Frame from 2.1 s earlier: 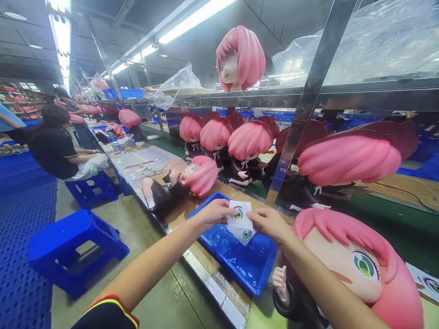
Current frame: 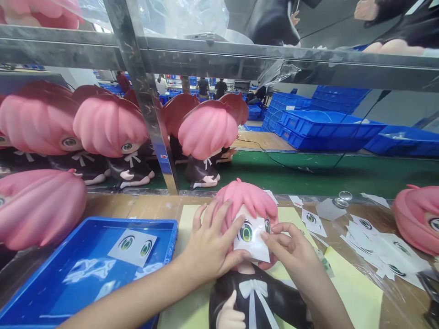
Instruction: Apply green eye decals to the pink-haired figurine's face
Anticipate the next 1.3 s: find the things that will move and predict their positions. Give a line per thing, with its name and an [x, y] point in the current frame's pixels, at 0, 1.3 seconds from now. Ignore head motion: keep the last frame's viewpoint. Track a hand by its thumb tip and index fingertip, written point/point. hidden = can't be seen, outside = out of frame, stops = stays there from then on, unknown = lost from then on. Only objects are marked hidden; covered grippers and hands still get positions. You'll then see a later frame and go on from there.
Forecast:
right hand: [262, 228]/[273, 231] [259, 223]/[259, 236]

